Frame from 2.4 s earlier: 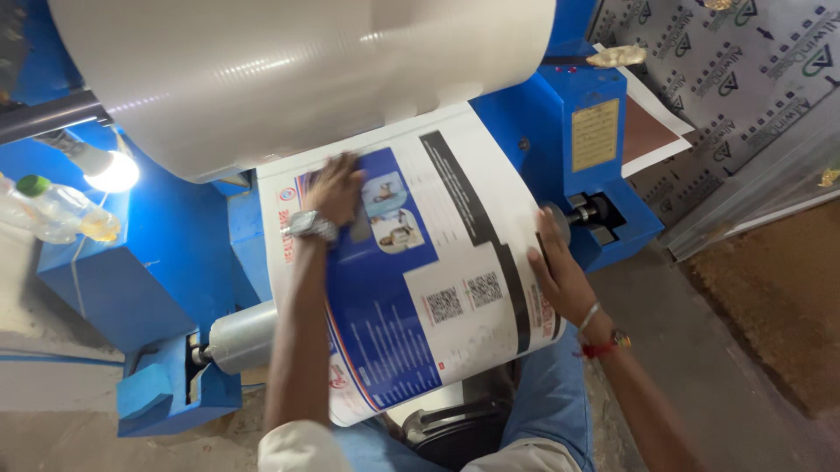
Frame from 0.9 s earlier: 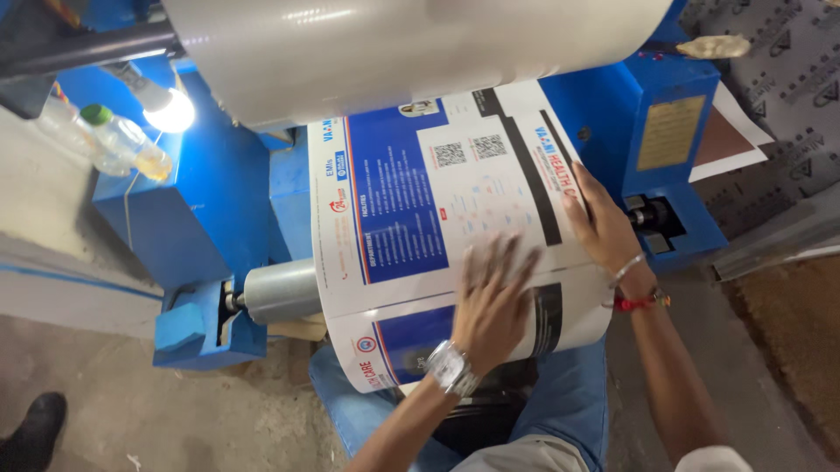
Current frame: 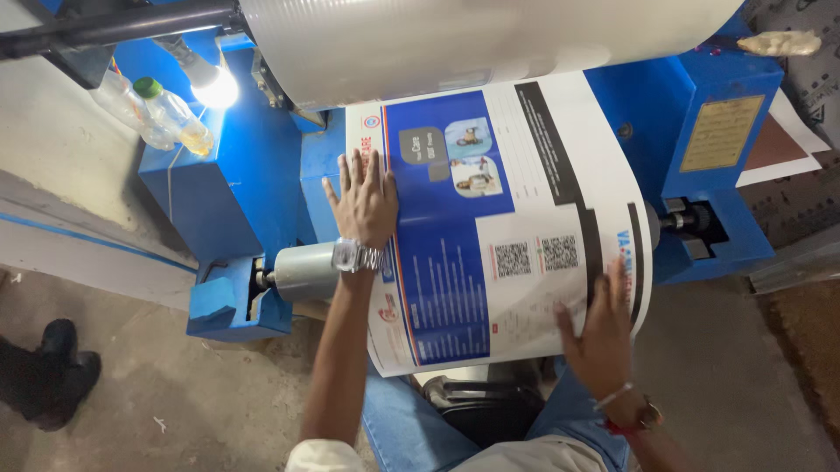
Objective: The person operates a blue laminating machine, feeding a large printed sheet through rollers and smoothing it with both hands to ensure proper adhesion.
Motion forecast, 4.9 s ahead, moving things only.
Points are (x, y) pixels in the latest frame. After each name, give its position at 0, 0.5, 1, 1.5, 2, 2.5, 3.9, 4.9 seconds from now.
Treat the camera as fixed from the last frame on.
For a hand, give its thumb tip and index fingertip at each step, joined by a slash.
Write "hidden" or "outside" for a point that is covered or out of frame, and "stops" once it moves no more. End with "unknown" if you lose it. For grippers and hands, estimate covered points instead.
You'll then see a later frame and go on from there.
left hand: (390, 170)/(372, 147) (400, 237)/(384, 207) (429, 289)/(406, 254) (558, 170)/(569, 141) (409, 152)/(406, 127) (405, 215)/(403, 185) (385, 169)/(376, 143) (391, 306)/(380, 272)
right hand: (561, 305)/(589, 272) (433, 206)/(424, 162) (574, 156)/(579, 122) (592, 235)/(603, 192) (570, 307)/(580, 269) (473, 167)/(473, 132) (617, 259)/(635, 217) (528, 131)/(533, 98)

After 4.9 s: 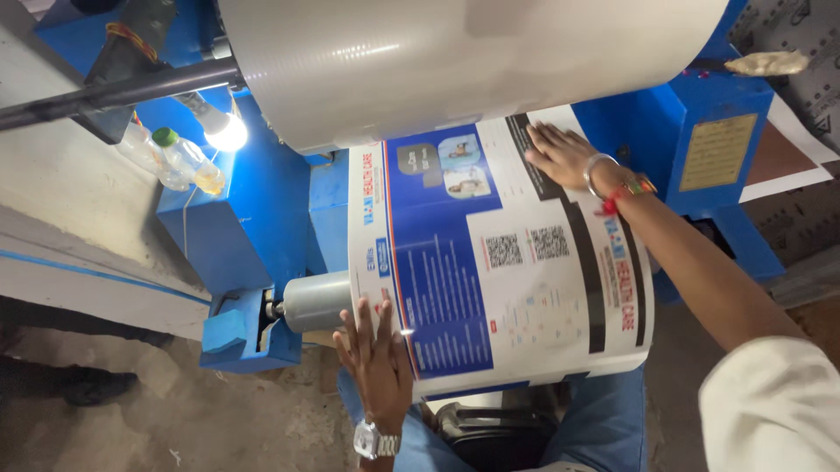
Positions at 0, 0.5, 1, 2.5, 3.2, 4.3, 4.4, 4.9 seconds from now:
left hand: (397, 333)/(386, 300) (515, 218)/(511, 187) (414, 173)/(406, 152) (537, 251)/(535, 207) (386, 183)/(386, 164) (423, 310)/(415, 272) (443, 302)/(438, 262) (531, 239)/(544, 204)
right hand: (528, 155)/(532, 124) (555, 220)/(552, 183) (577, 293)/(579, 248) (601, 185)/(618, 153) (629, 292)/(640, 254) (580, 192)/(584, 160) (586, 205)/(590, 173) (603, 282)/(616, 244)

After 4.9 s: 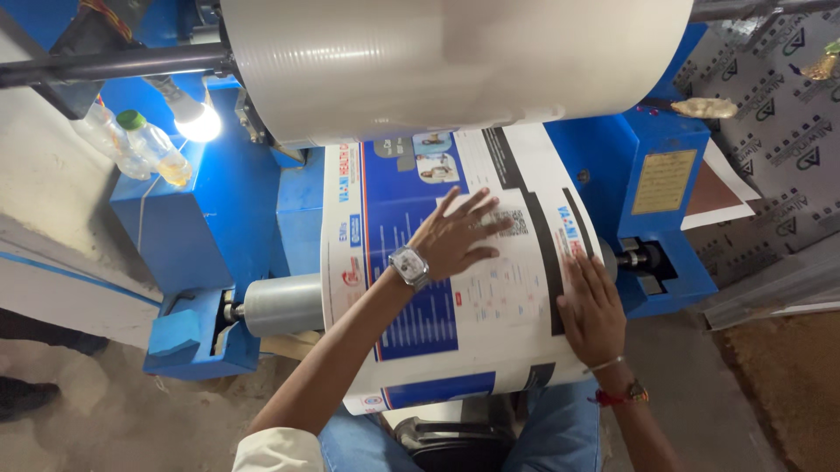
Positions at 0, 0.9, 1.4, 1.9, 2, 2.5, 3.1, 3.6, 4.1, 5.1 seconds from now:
left hand: (497, 253)/(510, 220) (416, 269)/(410, 233) (440, 347)/(419, 307) (485, 231)/(482, 198) (454, 219)/(452, 191) (374, 248)/(363, 221) (385, 341)/(374, 306) (446, 343)/(422, 306) (439, 217)/(442, 202) (405, 318)/(395, 283)
right hand: (561, 296)/(574, 261) (425, 236)/(421, 204) (535, 194)/(539, 169) (553, 262)/(560, 229) (558, 280)/(567, 246) (490, 342)/(494, 306) (444, 182)/(444, 156) (540, 185)/(544, 160) (556, 245)/(563, 208) (410, 291)/(391, 243)

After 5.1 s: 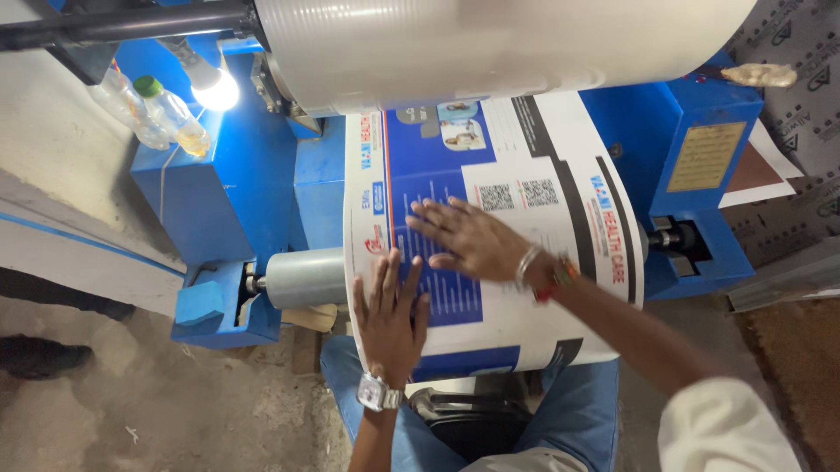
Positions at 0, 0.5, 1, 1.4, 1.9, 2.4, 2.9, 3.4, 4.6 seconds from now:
left hand: (425, 295)/(415, 260) (434, 358)/(429, 331) (478, 268)/(468, 232) (411, 167)/(410, 142) (395, 219)/(384, 191) (399, 291)/(389, 260) (404, 358)/(397, 331) (424, 320)/(417, 288) (422, 194)/(418, 170)
right hand: (431, 267)/(412, 218) (501, 126)/(504, 99) (544, 163)/(545, 133) (556, 213)/(557, 175) (557, 301)/(580, 259) (443, 328)/(438, 272) (499, 146)/(504, 114) (558, 184)/(565, 152) (578, 337)/(593, 305)

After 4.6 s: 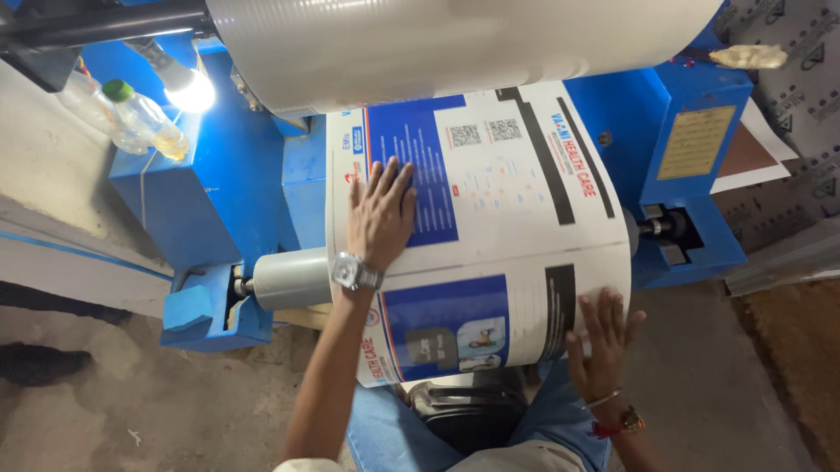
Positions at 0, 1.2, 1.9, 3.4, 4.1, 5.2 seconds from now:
left hand: (410, 189)/(407, 164) (441, 360)/(431, 330) (455, 204)/(454, 171) (409, 351)/(402, 317) (504, 206)/(508, 175) (402, 252)/(397, 220)
right hand: (572, 329)/(586, 295) (483, 120)/(487, 91) (519, 186)/(522, 153) (484, 136)/(485, 105) (572, 187)/(583, 150) (429, 235)/(424, 187)

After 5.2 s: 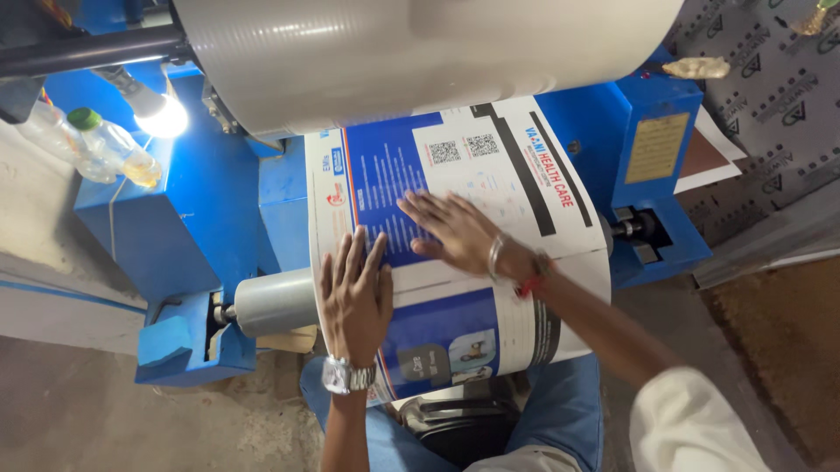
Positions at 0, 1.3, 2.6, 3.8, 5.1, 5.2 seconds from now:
roll of laminated printed sheets: (459, 249) (442, 252) (457, 251) stops
left hand: (386, 266)/(380, 235) (403, 275)/(392, 241) (404, 316)/(386, 287) (387, 181)/(382, 154) (414, 361)/(404, 334) (411, 368)/(397, 339)
right hand: (413, 248)/(404, 201) (590, 268)/(575, 218) (546, 160)/(545, 133) (595, 318)/(600, 278) (483, 141)/(483, 113) (491, 152)/(490, 122)

